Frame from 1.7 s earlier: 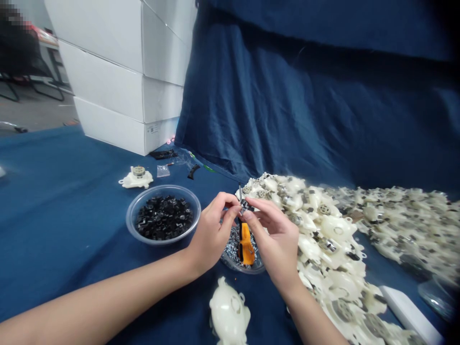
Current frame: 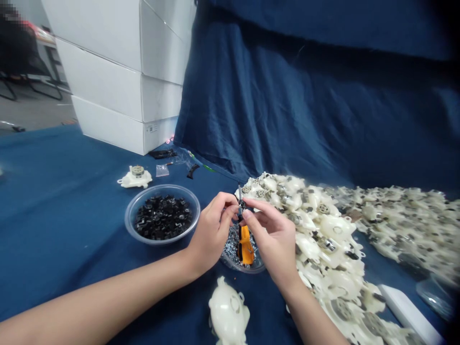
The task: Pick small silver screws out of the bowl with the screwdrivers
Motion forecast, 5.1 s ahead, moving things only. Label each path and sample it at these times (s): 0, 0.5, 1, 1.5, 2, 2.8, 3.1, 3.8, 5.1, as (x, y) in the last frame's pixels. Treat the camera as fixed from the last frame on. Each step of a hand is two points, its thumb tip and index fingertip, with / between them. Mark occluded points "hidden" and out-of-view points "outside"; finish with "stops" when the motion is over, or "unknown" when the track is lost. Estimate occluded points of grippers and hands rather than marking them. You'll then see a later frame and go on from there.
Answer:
small black plastic part: (241, 211) (236, 208) (220, 204) (225, 210) (238, 211) hidden hidden hidden hidden
left hand: (235, 206)/(237, 210) (235, 206)/(237, 207) (230, 200)/(231, 201) (237, 207)/(236, 208) (242, 212)/(241, 205) (246, 210)/(239, 202) (248, 211)/(239, 204) (252, 222)/(249, 214) (259, 236)/(256, 236)
right hand: (244, 212)/(243, 200) (242, 216)/(235, 206) (235, 226)/(225, 224) (228, 246)/(227, 247) (243, 218)/(243, 215) (248, 212)/(243, 206) (255, 225)/(252, 213) (295, 281)/(287, 282) (269, 298)/(260, 305)

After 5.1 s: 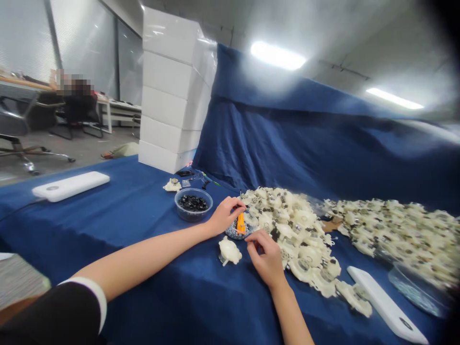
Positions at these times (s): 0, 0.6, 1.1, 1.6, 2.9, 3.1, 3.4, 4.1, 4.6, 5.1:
left hand: (244, 207)/(244, 210) (248, 216)/(250, 212) (244, 203)/(241, 198) (244, 203)/(238, 200) (246, 204)/(242, 206) (246, 204)/(243, 204) (246, 205)/(244, 204) (245, 205)/(245, 201) stops
right hand: (251, 240)/(246, 243) (249, 242)/(245, 244) (250, 202)/(246, 193) (246, 205)/(243, 203) (246, 203)/(246, 211) (245, 202)/(244, 211) (245, 203)/(243, 211) (248, 201)/(246, 207) stops

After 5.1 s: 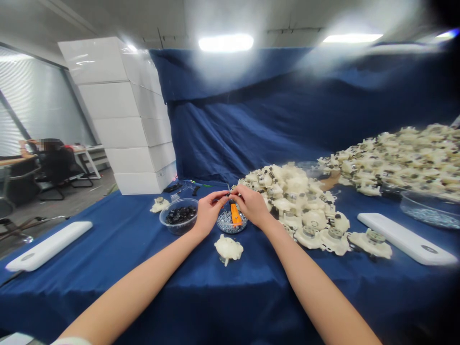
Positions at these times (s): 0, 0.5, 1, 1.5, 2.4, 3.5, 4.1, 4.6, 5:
left hand: (229, 197)/(229, 193) (228, 197)/(228, 194) (228, 197)/(227, 192) (227, 195)/(225, 200) (227, 194)/(225, 200) (232, 200)/(227, 203) (234, 201)/(228, 200) (235, 202)/(228, 198) (232, 194)/(234, 205)

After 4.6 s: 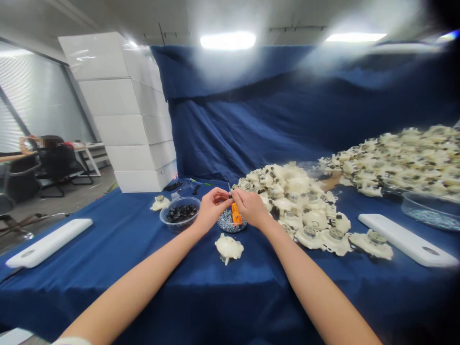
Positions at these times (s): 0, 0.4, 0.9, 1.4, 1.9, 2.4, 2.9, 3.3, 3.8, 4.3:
left hand: (236, 201)/(228, 197) (233, 193)/(235, 204) (231, 193)/(231, 201) (232, 195)/(232, 197) (231, 197)/(231, 192) (232, 191)/(230, 200) (234, 196)/(232, 199) (233, 197)/(232, 196) (230, 197)/(233, 193) (230, 191)/(231, 191)

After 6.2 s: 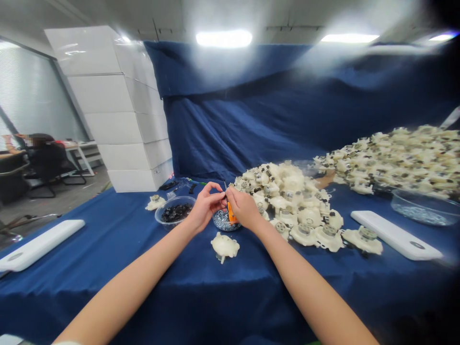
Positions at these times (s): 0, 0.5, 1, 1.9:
left hand: (227, 194)/(221, 192) (230, 195)/(225, 193) (225, 196)/(224, 197) (222, 193)/(218, 203)

